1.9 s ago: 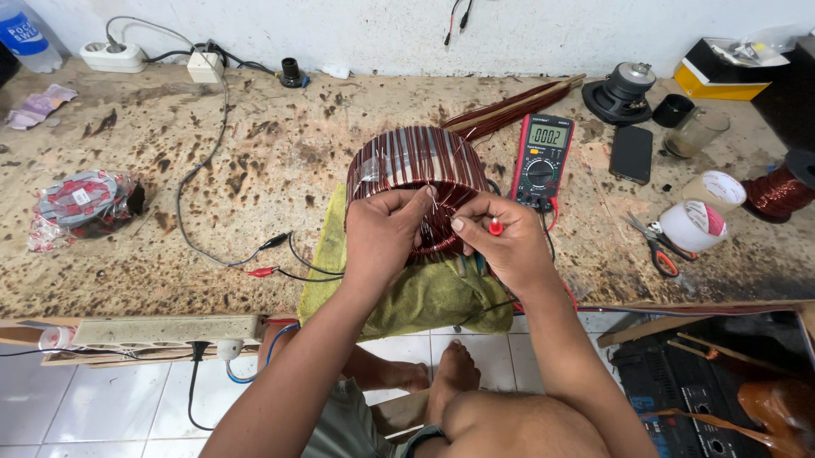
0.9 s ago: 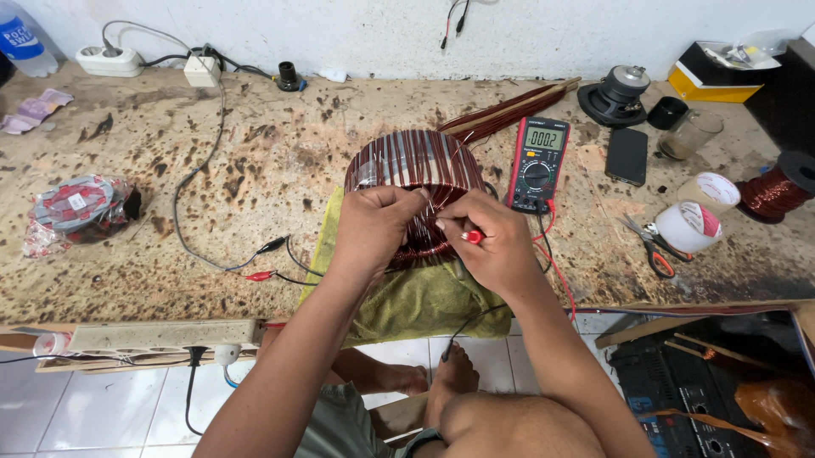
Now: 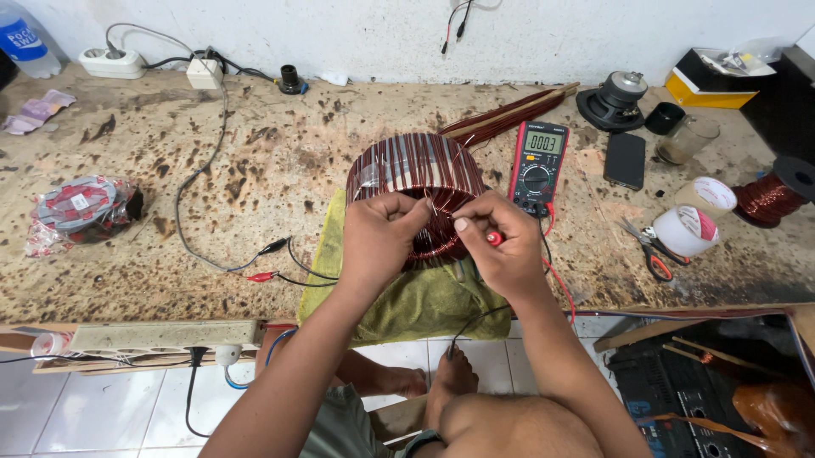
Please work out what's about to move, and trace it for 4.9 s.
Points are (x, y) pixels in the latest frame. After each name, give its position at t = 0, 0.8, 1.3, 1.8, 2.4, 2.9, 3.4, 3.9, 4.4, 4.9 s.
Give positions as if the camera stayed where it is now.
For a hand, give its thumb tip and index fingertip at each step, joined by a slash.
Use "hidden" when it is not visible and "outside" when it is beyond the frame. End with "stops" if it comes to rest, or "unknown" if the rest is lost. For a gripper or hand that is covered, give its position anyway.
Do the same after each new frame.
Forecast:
red multimeter probe: (494, 238) (555, 225) (559, 249) (574, 253) (604, 262) (568, 236) (500, 239) (499, 256) (486, 269) (484, 277)
left hand: (429, 204)/(429, 215) (145, 317)/(174, 327) (273, 427)/(269, 434) (195, 367)/(198, 372) (189, 369)/(191, 393) (205, 355)/(196, 334) (400, 205)/(412, 164) (395, 192)/(412, 144) (244, 190)/(229, 151) (323, 366)/(330, 345)
right hand: (458, 220)/(453, 219) (523, 197)/(513, 194) (568, 239)/(566, 241) unknown

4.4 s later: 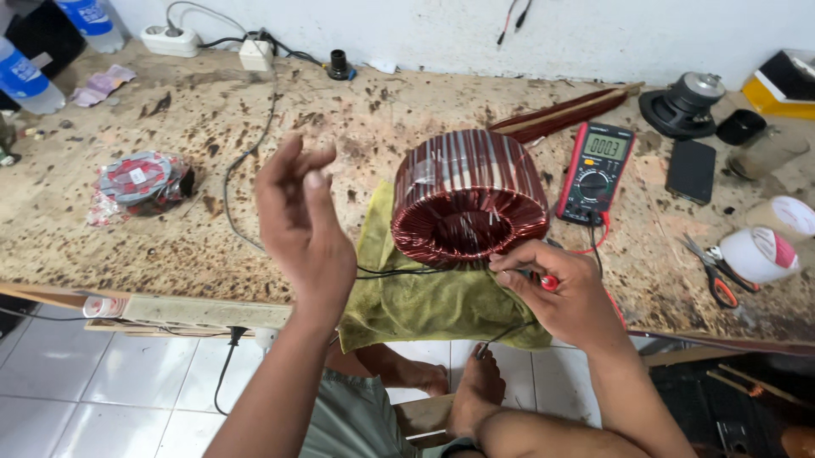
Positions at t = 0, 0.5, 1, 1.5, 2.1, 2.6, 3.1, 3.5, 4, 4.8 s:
red multimeter probe: (549, 281) (548, 288) (548, 288) (550, 289) (553, 292) (555, 294) (559, 294) (579, 289) (696, 237) (644, 283)
left hand: (311, 180)/(300, 139) (371, 365)/(378, 343) (406, 400)/(415, 378) (424, 409)/(430, 387) (427, 404)/(436, 384) (417, 330)/(425, 322) (478, 214)/(499, 182) (488, 212)/(497, 196) (484, 209)/(498, 198) (488, 210)/(495, 208)
right hand: (497, 274)/(496, 272) (497, 286)/(495, 279) (496, 286)/(494, 279) (497, 288)/(496, 283) (498, 294)/(496, 285) (500, 293)/(494, 282) (499, 291)/(498, 284) (519, 274)/(514, 271) (663, 220)/(693, 222) (526, 162)/(504, 162)

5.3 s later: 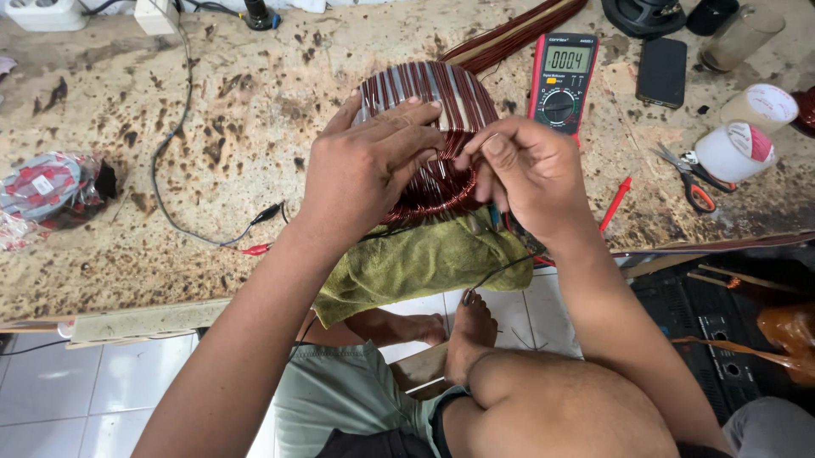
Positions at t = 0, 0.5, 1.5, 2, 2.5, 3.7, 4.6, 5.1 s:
left hand: (437, 147)/(443, 142) (435, 145)/(444, 134) (437, 144)/(445, 133) (434, 147)/(445, 132) (435, 148)/(443, 134) (428, 141)/(433, 136) stops
right hand: (489, 137)/(468, 148) (467, 172)/(470, 164) (472, 171)/(474, 167) (496, 159)/(498, 157) (504, 164)/(501, 162) (517, 173)/(507, 178) (622, 141)/(639, 123) (623, 192)/(642, 174)

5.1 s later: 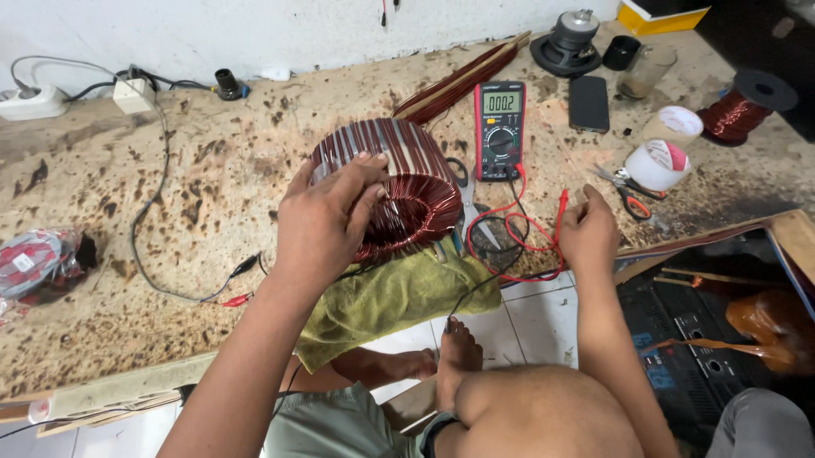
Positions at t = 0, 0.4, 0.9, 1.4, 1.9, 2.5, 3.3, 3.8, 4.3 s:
red multimeter probe: (560, 214) (583, 200) (431, 362) (431, 359) (471, 325) (577, 235) (428, 211) (428, 212) (439, 214)
black multimeter probe: (450, 323) (450, 323) (442, 327) hidden hidden (577, 215) (450, 200) (437, 200) (435, 205)
copper-wound toroidal transformer: (385, 187) (387, 190) (374, 190) (375, 189) (372, 187) (368, 191) (362, 188) (370, 190) (370, 188)
left hand: (383, 187)/(383, 179) (385, 185)/(386, 180) (382, 182)/(381, 176) (383, 186)/(382, 174) (382, 185)/(383, 173) (377, 175)/(382, 165) (388, 209)/(390, 199) (388, 212)/(391, 203) (391, 217)/(399, 206)
right hand: (570, 210)/(584, 192) (576, 215)/(590, 197) (453, 352)/(448, 344) (446, 355)/(441, 350) (465, 342)/(469, 339) (583, 240)/(570, 228) (465, 204)/(444, 189) (456, 203)/(438, 191) (458, 205)/(439, 194)

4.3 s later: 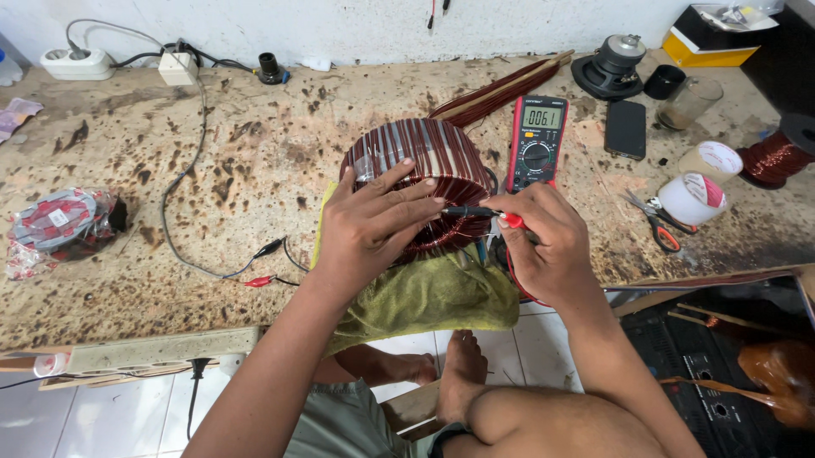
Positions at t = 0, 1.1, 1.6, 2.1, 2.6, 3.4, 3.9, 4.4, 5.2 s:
red multimeter probe: (512, 220) (500, 251) (516, 246) (517, 244) (510, 244) (505, 249) hidden hidden (534, 226)
black multimeter probe: (469, 211) (489, 210) (511, 204) (511, 204) (495, 208) (495, 198) (508, 198) (513, 199) (479, 218)
copper-wound toroidal transformer: (416, 187) (423, 192) (440, 189) (442, 189) (431, 189) (430, 189) (441, 188) (445, 188) (427, 188)
right hand: (503, 213)/(484, 201) (511, 257)/(494, 232) (517, 253)/(502, 228) (520, 249)/(501, 227) (515, 252)/(495, 231) (511, 255)/(493, 237) (496, 264)/(480, 241) (497, 268)/(480, 245) (504, 213)/(491, 200)

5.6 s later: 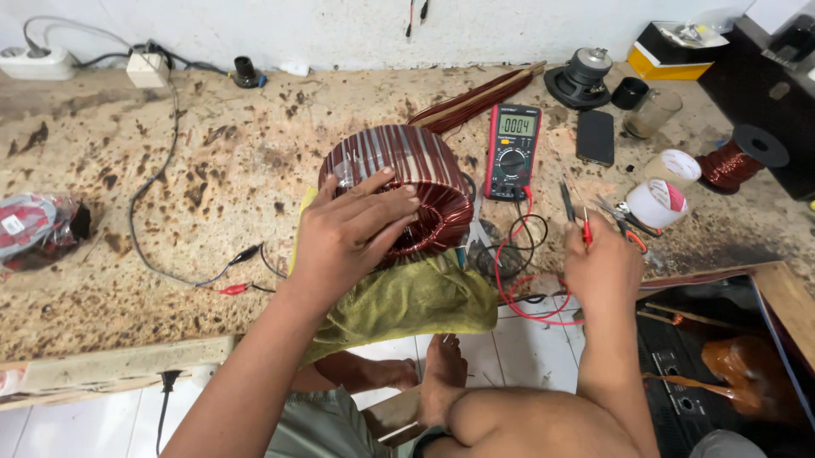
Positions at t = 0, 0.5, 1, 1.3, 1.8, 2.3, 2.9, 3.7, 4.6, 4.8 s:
red multimeter probe: (587, 230) (578, 253) (571, 272) stops
black multimeter probe: (568, 204) (557, 235) stops
left hand: (410, 219)/(416, 209) (407, 212)/(413, 204) (406, 212)/(412, 205) (407, 211)/(413, 206) (407, 213)/(413, 208) (405, 215)/(409, 210) (396, 213)/(409, 207) (141, 354)/(142, 365) unknown
right hand: (573, 230)/(576, 217) (484, 243)/(473, 227) (463, 227)/(451, 215) (449, 227)/(442, 213) (461, 245)/(452, 238) (467, 252)/(465, 226) (441, 265)/(427, 261) (432, 267)/(423, 258) (429, 260)/(421, 257) (427, 270)/(421, 264)

